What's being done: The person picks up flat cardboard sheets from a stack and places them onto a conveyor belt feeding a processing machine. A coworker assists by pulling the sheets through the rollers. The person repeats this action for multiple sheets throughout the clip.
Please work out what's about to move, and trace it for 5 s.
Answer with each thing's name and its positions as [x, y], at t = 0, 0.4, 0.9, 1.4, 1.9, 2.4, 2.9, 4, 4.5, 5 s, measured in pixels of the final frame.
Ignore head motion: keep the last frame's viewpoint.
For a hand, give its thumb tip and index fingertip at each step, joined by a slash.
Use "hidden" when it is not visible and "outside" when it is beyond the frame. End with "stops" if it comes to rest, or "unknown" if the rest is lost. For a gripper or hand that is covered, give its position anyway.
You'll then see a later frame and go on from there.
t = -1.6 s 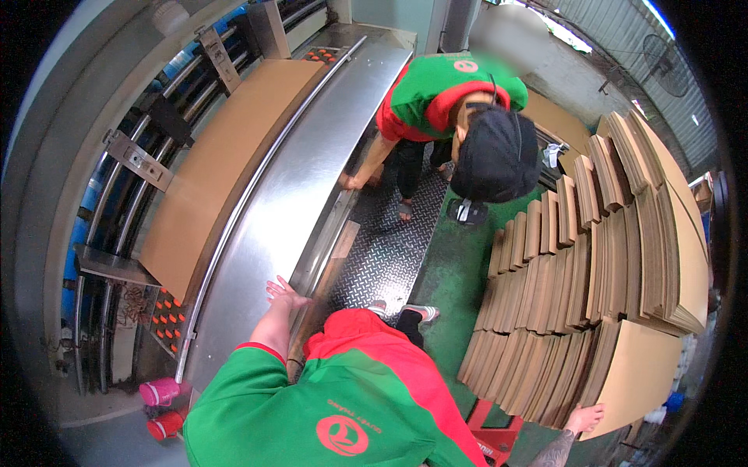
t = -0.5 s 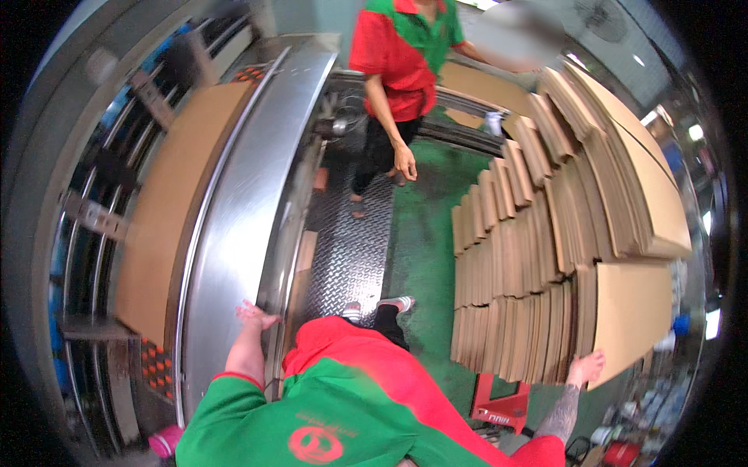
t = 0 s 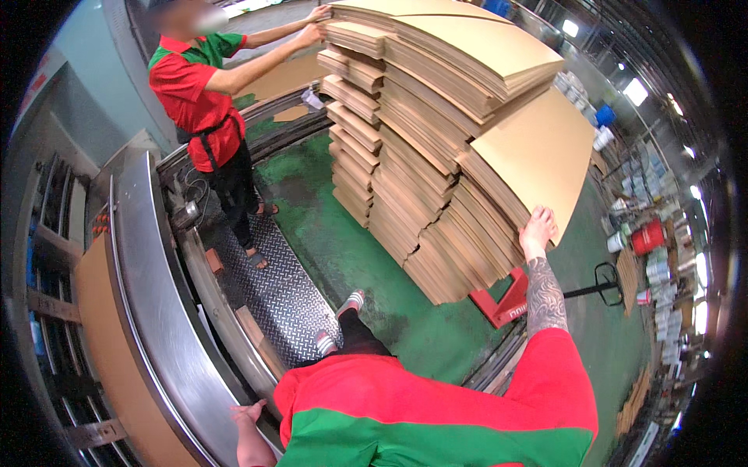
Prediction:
left hand: [267, 401]/[227, 407] [266, 400]/[229, 408] [267, 401]/[228, 409] [267, 400]/[230, 409] [268, 401]/[231, 409] [264, 401]/[229, 408] [264, 399]/[230, 408] [278, 433]/[265, 434] [285, 445]/[267, 446] [301, 456]/[280, 455]
right hand: [523, 230]/[541, 207] [523, 231]/[541, 206] [522, 230]/[541, 205] [522, 231]/[541, 205] [523, 231]/[541, 206] [524, 231]/[542, 206] [525, 232]/[542, 206] [522, 223]/[536, 201] [524, 220]/[537, 198] [510, 227]/[523, 204]

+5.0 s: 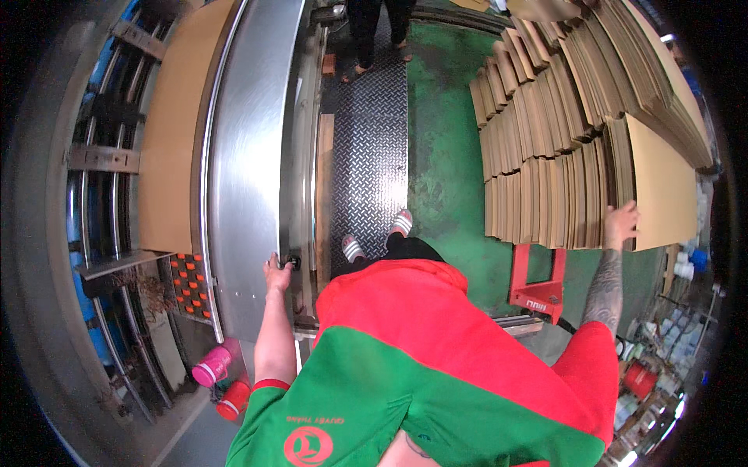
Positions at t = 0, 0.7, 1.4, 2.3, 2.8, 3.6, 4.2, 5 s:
left hand: [290, 265]/[271, 253] [305, 275]/[283, 257] [288, 279]/[262, 279] [177, 242]/[154, 260] [156, 258]/[152, 258] [279, 280]/[258, 279] stops
right hand: [607, 208]/[629, 201] [427, 240]/[435, 232] [396, 247]/[404, 239] [411, 250]/[418, 246] [419, 252]/[426, 248] [415, 264]/[420, 260] [409, 263]/[413, 257] [410, 265]/[414, 262]

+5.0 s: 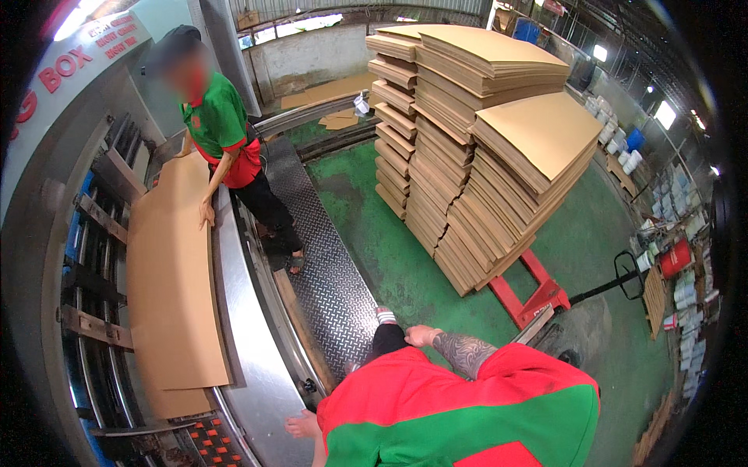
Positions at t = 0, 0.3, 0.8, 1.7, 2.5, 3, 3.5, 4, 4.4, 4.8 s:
right hand: [406, 341]/[409, 339] [404, 341]/[406, 339] [407, 337]/[409, 335] [398, 329]/[399, 327] [400, 329]/[401, 326] [400, 328]/[401, 323] [399, 332]/[401, 326] [403, 327]/[405, 323] [403, 328]/[406, 323] unknown

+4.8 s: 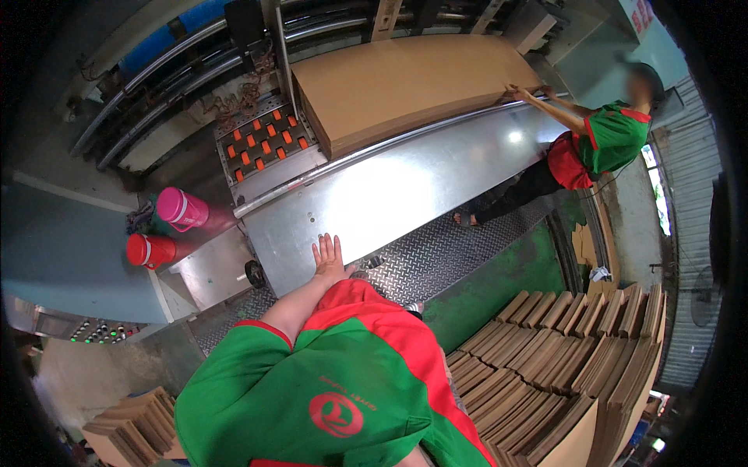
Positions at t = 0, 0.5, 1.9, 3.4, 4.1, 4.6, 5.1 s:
left hand: [356, 269]/[333, 235] [355, 267]/[333, 236] [353, 273]/[331, 234] [344, 273]/[329, 235] [339, 267]/[323, 231] [366, 269]/[353, 247] [356, 282]/[343, 272]

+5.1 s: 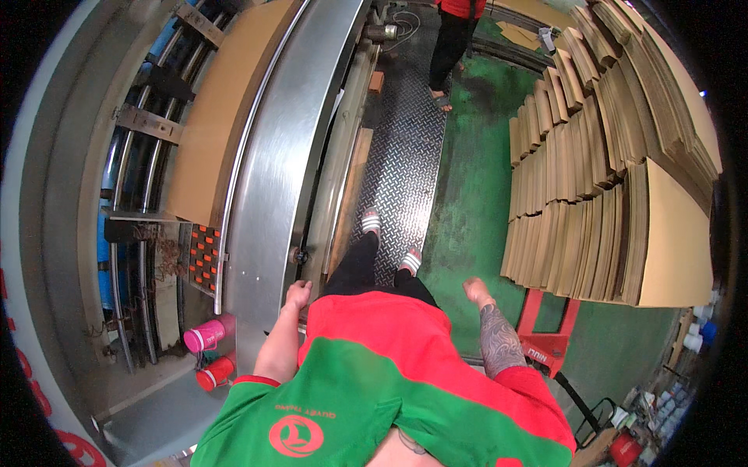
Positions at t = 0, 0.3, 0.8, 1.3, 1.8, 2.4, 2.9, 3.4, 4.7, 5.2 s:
bundle of flat cardboard sheets: [676, 239] [676, 239] [676, 239] [676, 239] [676, 239] [676, 239] [676, 239] [682, 247] [677, 254] [611, 216]
left hand: [311, 280]/[303, 280] [307, 272]/[289, 264] [296, 252]/[275, 234] [297, 251]/[285, 231] [294, 249]/[283, 229] [320, 241]/[307, 231] [341, 238]/[330, 228] [434, 224]/[427, 213] [659, 262]/[640, 259] [498, 203]/[493, 206]
right hand: [460, 287]/[464, 286] [448, 274]/[452, 272] [420, 277]/[423, 274] [417, 287]/[422, 286] [416, 292]/[420, 289] [591, 287]/[582, 287] [652, 289]/[637, 284] [666, 298]/[658, 290] [596, 280]/[608, 283] [589, 289]/[595, 287]

